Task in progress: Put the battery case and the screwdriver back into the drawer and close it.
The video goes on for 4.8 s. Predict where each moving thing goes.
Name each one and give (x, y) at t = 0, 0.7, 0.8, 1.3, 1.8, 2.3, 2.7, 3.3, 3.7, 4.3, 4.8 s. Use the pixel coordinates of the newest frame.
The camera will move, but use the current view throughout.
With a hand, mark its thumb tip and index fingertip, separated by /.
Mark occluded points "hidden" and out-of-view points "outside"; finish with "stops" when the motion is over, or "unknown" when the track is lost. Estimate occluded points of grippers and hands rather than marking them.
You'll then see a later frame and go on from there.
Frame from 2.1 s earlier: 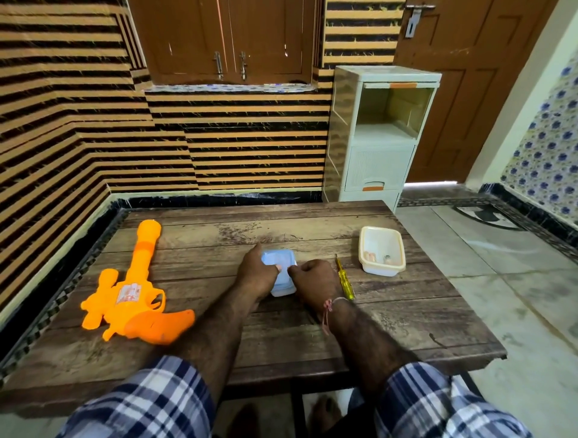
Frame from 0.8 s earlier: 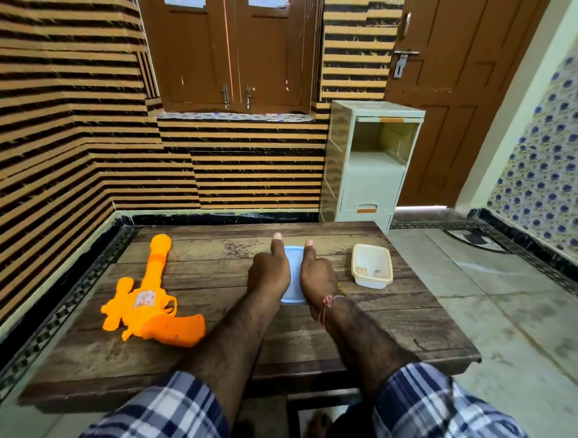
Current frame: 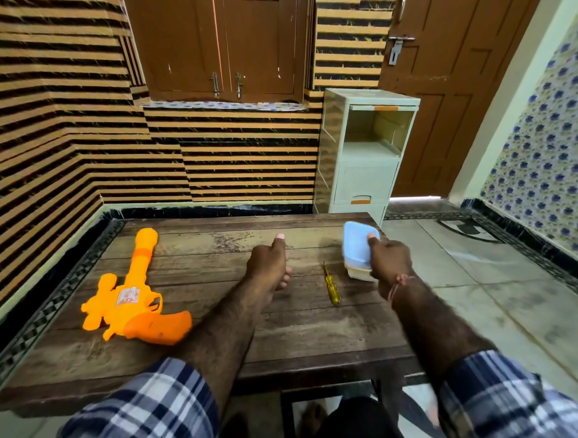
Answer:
small battery case with blue lid: (360, 246) (368, 245) (368, 246) (365, 246) (361, 257) (304, 224) (298, 189) (377, 33) (511, 25) (574, 21) (523, 40)
cream plastic tub: (360, 269) (360, 269) (360, 269) (360, 269) (356, 273) (289, 234) (284, 184) outside outside outside outside
yellow screwdriver: (331, 285) (331, 285) (334, 284) (314, 262) (297, 263) (264, 219) (264, 176) outside outside outside (501, 12)
left hand: (279, 233)/(289, 257) (336, 272)/(323, 271) (342, 274)/(321, 268) (318, 257)/(309, 262) (300, 270)/(306, 270) (286, 215)/(288, 224) (287, 179)/(286, 191) outside/(356, 66) outside/(472, 53) (568, 1)/(543, 33) (515, 26)/(485, 61)
right hand: (364, 232)/(366, 249) (375, 232)/(390, 241) (380, 228)/(393, 239) (362, 236)/(371, 245) (359, 250)/(359, 253) (306, 218)/(297, 217) (299, 182)/(292, 186) (380, 0)/(368, 43) outside/(493, 31) outside/(552, 24) (535, 8)/(500, 47)

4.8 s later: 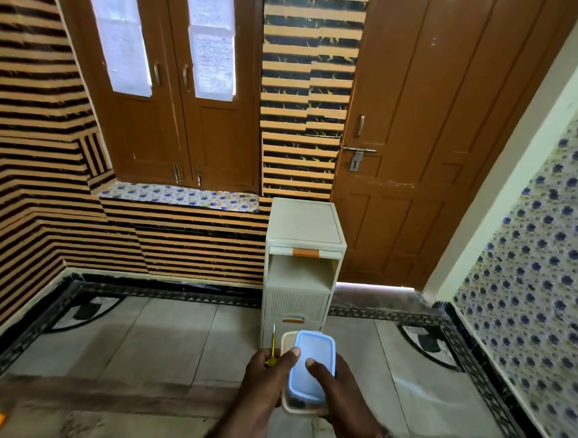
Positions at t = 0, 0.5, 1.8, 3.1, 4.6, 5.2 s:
small battery case with blue lid: (312, 367) (348, 281) (322, 229) (314, 222) (319, 219) (320, 219)
cream plastic tub: (302, 387) (344, 293) (318, 235) (312, 228) (318, 226) (319, 224)
yellow screwdriver: (272, 354) (320, 279) (299, 233) (297, 221) (303, 213) (297, 226)
left hand: (303, 351)/(291, 357) (339, 270)/(330, 282) (300, 235)/(304, 234) (298, 227)/(297, 224) (307, 214)/(309, 221) (298, 230)/(291, 226)
right hand: (303, 363)/(307, 348) (345, 276)/(341, 275) (320, 226)/(324, 230) (312, 220)/(315, 226) (321, 220)/(323, 225) (328, 217)/(329, 227)

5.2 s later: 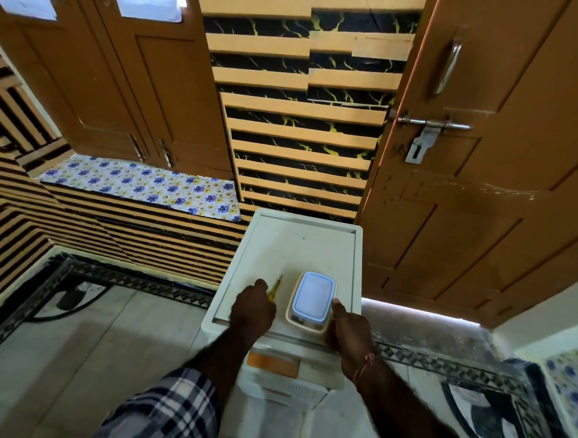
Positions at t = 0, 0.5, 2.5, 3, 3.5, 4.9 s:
yellow screwdriver: (274, 290) (283, 282) hidden hidden hidden hidden
white drawer flap with orange handle: (275, 361) (275, 361) (275, 361) (275, 361) (275, 361) (259, 415)
left hand: (272, 303)/(263, 289) (295, 288)/(289, 302) unknown
right hand: (331, 295)/(327, 322) (313, 297)/(315, 307) unknown

